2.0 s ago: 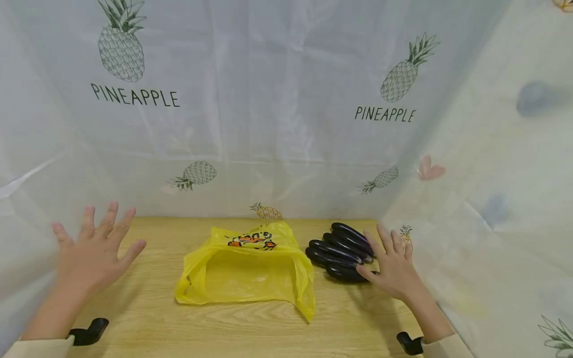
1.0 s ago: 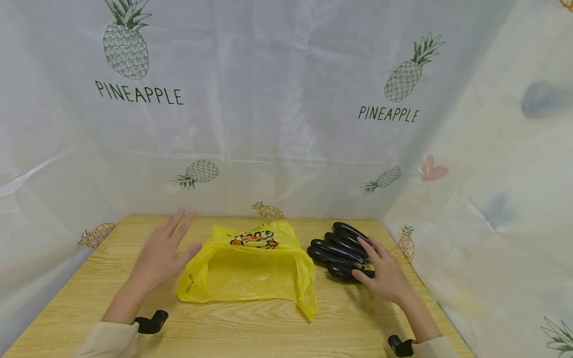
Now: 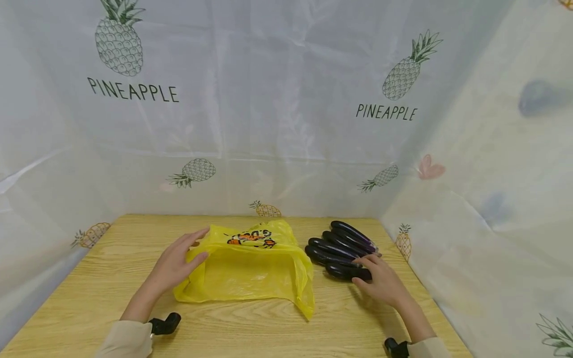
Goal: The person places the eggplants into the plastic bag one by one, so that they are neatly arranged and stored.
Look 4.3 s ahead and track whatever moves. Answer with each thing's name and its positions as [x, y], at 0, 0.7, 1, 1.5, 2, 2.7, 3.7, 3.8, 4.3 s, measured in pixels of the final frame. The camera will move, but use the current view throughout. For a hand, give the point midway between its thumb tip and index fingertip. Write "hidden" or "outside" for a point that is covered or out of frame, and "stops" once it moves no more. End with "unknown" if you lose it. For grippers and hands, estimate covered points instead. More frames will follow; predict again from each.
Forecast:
yellow plastic bag: [248, 266] [248, 267] [249, 266] [250, 264] [249, 261] [249, 258] stops
dark purple eggplant: [348, 271] [347, 273] [346, 275] [344, 275] [342, 274] [340, 277] [302, 260] [294, 259] [276, 252]
right hand: [356, 275] [359, 281] [358, 283] [355, 283] [352, 283] [350, 287] [309, 271] [302, 270] [280, 260]

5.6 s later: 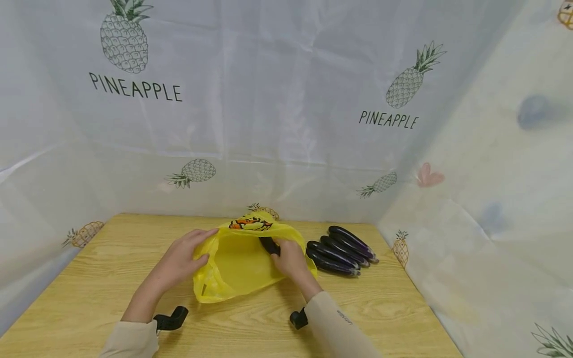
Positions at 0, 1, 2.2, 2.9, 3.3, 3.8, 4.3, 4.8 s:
left hand: [211, 244] [209, 244] [206, 243] [203, 242] [199, 241] stops
right hand: [273, 250] [277, 248] [281, 250] [327, 253] [343, 263] [344, 270] [342, 275] [341, 277]

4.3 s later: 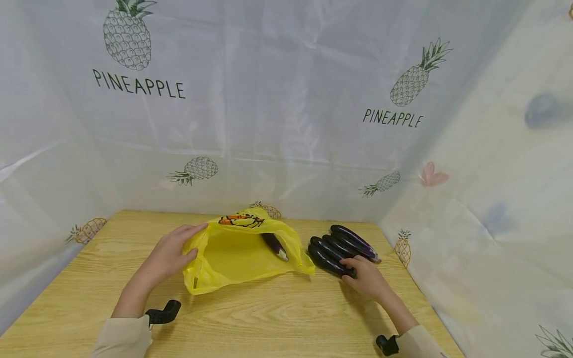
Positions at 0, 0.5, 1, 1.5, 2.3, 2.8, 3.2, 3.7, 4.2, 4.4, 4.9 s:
dark purple eggplant: [329, 262] [329, 264] [328, 266] [328, 266] [325, 268] [320, 254] [305, 253] [284, 252] [274, 254] [273, 252] [269, 250]
right hand: [344, 274] [343, 277] [342, 278] [340, 279] [337, 280] [333, 270] [318, 266] [298, 265] [283, 264] [280, 260] [274, 258]

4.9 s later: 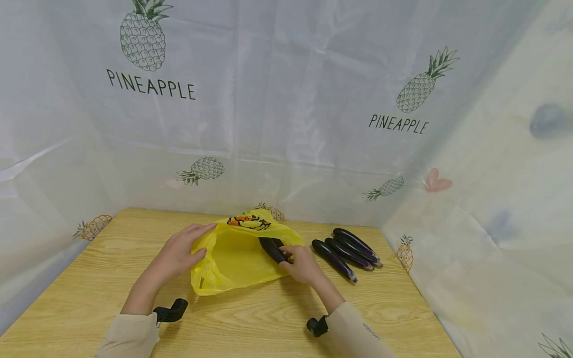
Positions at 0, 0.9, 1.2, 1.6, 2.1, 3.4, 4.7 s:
right hand: [279, 259] [277, 262] [276, 261] [275, 258] [275, 257] [330, 253] [347, 269]

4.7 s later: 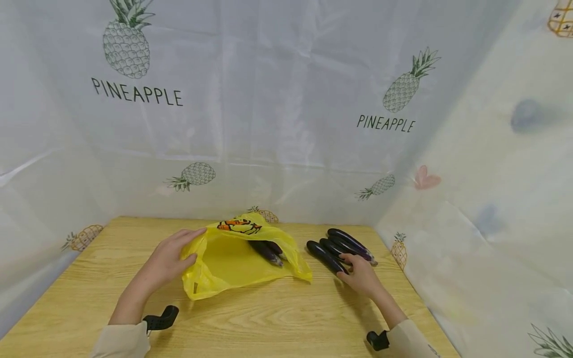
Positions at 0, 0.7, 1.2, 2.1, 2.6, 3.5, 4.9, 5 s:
dark purple eggplant: [328, 259] [328, 259] [328, 258] [325, 260] [321, 256] [295, 256] [261, 252] [259, 251]
right hand: [341, 269] [341, 270] [340, 269] [337, 273] [334, 269] [309, 267] [270, 262] [268, 261]

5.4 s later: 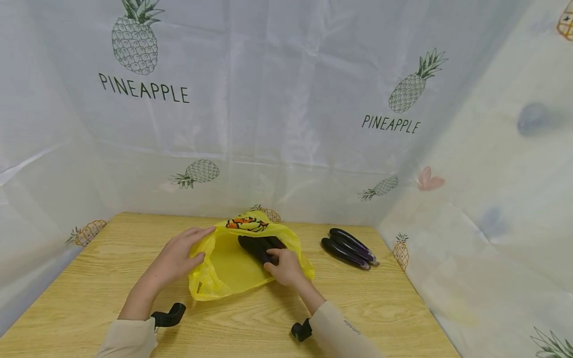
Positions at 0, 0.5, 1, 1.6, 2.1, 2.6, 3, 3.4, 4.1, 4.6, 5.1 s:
right hand: [266, 261] [263, 261] [261, 259] [260, 259] [272, 258] [314, 249] [347, 251] [354, 255] [353, 260] [353, 265] [350, 268]

